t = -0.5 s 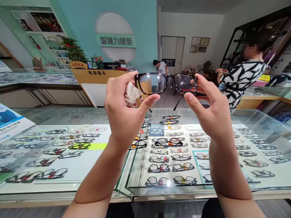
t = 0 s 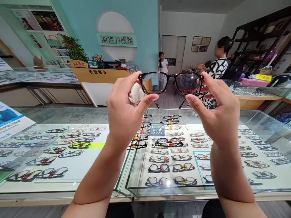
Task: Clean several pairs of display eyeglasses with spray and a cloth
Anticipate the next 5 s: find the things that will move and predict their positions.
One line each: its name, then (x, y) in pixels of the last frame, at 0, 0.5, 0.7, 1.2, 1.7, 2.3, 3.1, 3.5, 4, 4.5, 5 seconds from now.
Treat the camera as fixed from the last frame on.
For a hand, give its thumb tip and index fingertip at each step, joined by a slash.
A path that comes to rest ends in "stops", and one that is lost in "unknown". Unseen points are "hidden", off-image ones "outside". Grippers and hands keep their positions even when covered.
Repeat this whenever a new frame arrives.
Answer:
dark tortoiseshell eyeglasses: (171, 83) (168, 83) (167, 83) (166, 84) (167, 81) (167, 78) (168, 82) (168, 83) (170, 85) stops
beige cleaning cloth: (136, 94) (132, 93) (131, 92) (128, 92) (126, 92) (135, 93) (138, 97) (140, 96) (143, 95) stops
left hand: (162, 97)/(146, 75) (157, 96)/(144, 75) (155, 95)/(143, 74) (155, 96)/(141, 75) (156, 104)/(132, 65) (153, 104)/(131, 63) (162, 104)/(135, 68) (162, 104)/(139, 69) (165, 101)/(140, 68) (166, 103)/(137, 67) (165, 102)/(139, 67)
right hand: (187, 98)/(194, 72) (187, 98)/(192, 73) (187, 98)/(191, 75) (186, 99)/(189, 78) (188, 98)/(192, 72) (186, 95)/(197, 64) (191, 94)/(195, 72) (195, 89)/(193, 76) (205, 87)/(200, 72) (207, 85)/(199, 75) (205, 85)/(196, 77)

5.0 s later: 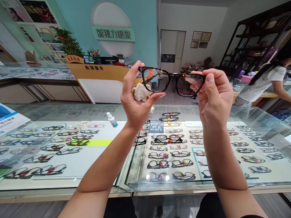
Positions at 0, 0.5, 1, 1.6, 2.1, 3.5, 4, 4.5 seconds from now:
dark tortoiseshell eyeglasses: (172, 81) (176, 91) (175, 96) (180, 80) (166, 80) (172, 129) (171, 129) (169, 130)
beige cleaning cloth: (141, 92) (150, 95) (150, 100) (142, 89) (155, 97) hidden hidden hidden
left hand: (165, 98)/(137, 60) (170, 106)/(163, 69) (173, 116)/(164, 78) (169, 92)/(156, 81) (174, 93)/(168, 94) (173, 127)/(171, 122) unknown
right hand: (206, 80)/(197, 71) (182, 92)/(179, 92) (181, 97)/(180, 101) (187, 84)/(184, 87) (169, 94)/(165, 93) (171, 99)/(199, 110) (171, 102)/(197, 112) (169, 107)/(187, 118)

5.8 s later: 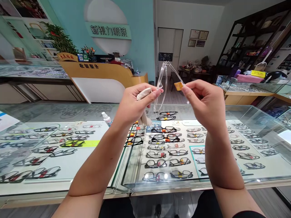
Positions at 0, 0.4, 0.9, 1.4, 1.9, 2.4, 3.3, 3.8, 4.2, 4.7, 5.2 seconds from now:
clear-framed eyeglasses: (163, 87) (165, 89) (163, 87) (156, 83) (160, 84) (167, 88) (180, 87) (185, 86) (187, 83) (166, 91) (157, 96)
beige cleaning cloth: (144, 100) (146, 101) (145, 99) (140, 94) (145, 98) (150, 100) (81, 154) (71, 154) stops
small white spray bottle: (107, 119) (107, 119) (107, 119) (107, 119) (107, 119) (107, 119) (107, 119) (106, 119) (118, 86) (139, 98) (141, 98)
left hand: (166, 91)/(160, 96) (168, 95)/(161, 99) (167, 92)/(159, 97) (158, 84)/(154, 89) (164, 88)/(159, 92) (168, 91)/(165, 95) (98, 131)/(97, 134) (114, 121)/(105, 117) (127, 94)/(124, 85) (135, 68)/(148, 101) (143, 78)/(150, 101)
right hand: (181, 87)/(182, 95) (197, 78)/(192, 78) (171, 95)/(167, 89) (176, 96)/(173, 97) (162, 100)/(162, 92) (160, 103)/(157, 94) (170, 101)/(168, 95) (178, 99)/(172, 94) (180, 95)/(173, 90) (162, 101)/(154, 101) (156, 105)/(147, 107)

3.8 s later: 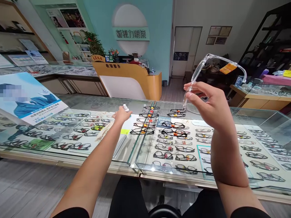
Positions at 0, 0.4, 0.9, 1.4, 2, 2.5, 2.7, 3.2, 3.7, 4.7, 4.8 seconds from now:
clear-framed eyeglasses: (193, 83) (195, 81) (177, 87) (169, 91) (178, 85) (181, 82) (181, 82) (182, 81) (183, 81) (180, 84) (181, 84)
small white spray bottle: (126, 110) (139, 82) (156, 91) (157, 92) (164, 99) (144, 83) (140, 91) (134, 103) stops
left hand: (131, 112)/(124, 109) (144, 89)/(142, 82) (154, 68)/(161, 95) (159, 76)/(163, 96) (171, 88)/(167, 103) (149, 81)/(148, 84) unknown
right hand: (186, 94)/(182, 90) (189, 90)/(183, 87) (173, 95)/(166, 95) (167, 98)/(161, 99) (176, 90)/(170, 90) (179, 89)/(172, 88) (179, 89)/(172, 88) (180, 89)/(172, 88) (180, 89)/(172, 88) (178, 94)/(172, 93) (178, 94)/(172, 93)

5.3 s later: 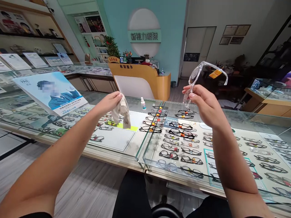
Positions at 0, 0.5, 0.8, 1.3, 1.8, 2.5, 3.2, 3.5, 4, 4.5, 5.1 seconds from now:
clear-framed eyeglasses: (193, 84) (196, 84) (195, 84) (189, 85) (188, 86) (189, 87) (185, 91) (183, 91) (182, 92) (181, 92) (183, 92)
beige cleaning cloth: (122, 112) (172, 106) (180, 112) (172, 110) (174, 112) (170, 108) (175, 93) (176, 95) (176, 99) (175, 97) (176, 96)
left hand: (125, 95)/(121, 100) (176, 76)/(167, 85) (188, 88)/(178, 94) (184, 89)/(177, 96) (184, 90)/(180, 95) (180, 90)/(172, 93) (175, 76)/(166, 84) (181, 80)/(171, 87) (182, 80)/(175, 88) (182, 79)/(173, 82) (187, 86)/(182, 92)
right hand: (189, 94)/(182, 92) (192, 94)/(185, 94) (192, 93)/(184, 94) (186, 94)/(178, 95) (187, 94)/(178, 95) (188, 94)/(180, 95) (182, 95)/(178, 102) (180, 96)/(178, 103) (178, 96)/(177, 104) (177, 95)/(178, 104) (182, 95)/(178, 104)

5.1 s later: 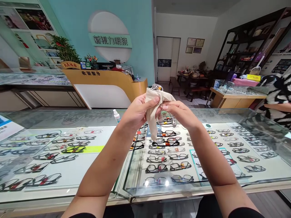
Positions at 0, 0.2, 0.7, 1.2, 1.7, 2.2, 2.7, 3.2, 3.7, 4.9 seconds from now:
clear-framed eyeglasses: (161, 104) (162, 105) (161, 107) (163, 103) (162, 106) (163, 104) (166, 94) (170, 90) (168, 93) (170, 96)
beige cleaning cloth: (154, 108) (153, 107) (154, 109) (149, 109) (153, 111) (155, 105) (157, 107) (164, 120) (163, 120) (163, 113)
left hand: (164, 97)/(160, 103) (165, 104)/(160, 103) (160, 91)/(158, 100) (164, 105)/(159, 101) (161, 93)/(158, 100) (166, 95)/(160, 96) (151, 84)/(160, 91) (166, 96)/(167, 111) (172, 102)/(167, 112) (178, 104)/(173, 109)
right hand: (160, 107)/(158, 117) (162, 106)/(159, 118) (161, 107)/(158, 120) (166, 104)/(161, 116) (163, 104)/(159, 116) (162, 103)/(159, 116) (171, 95)/(163, 106) (173, 90)/(163, 98) (171, 90)/(161, 97) (175, 99)/(161, 102)

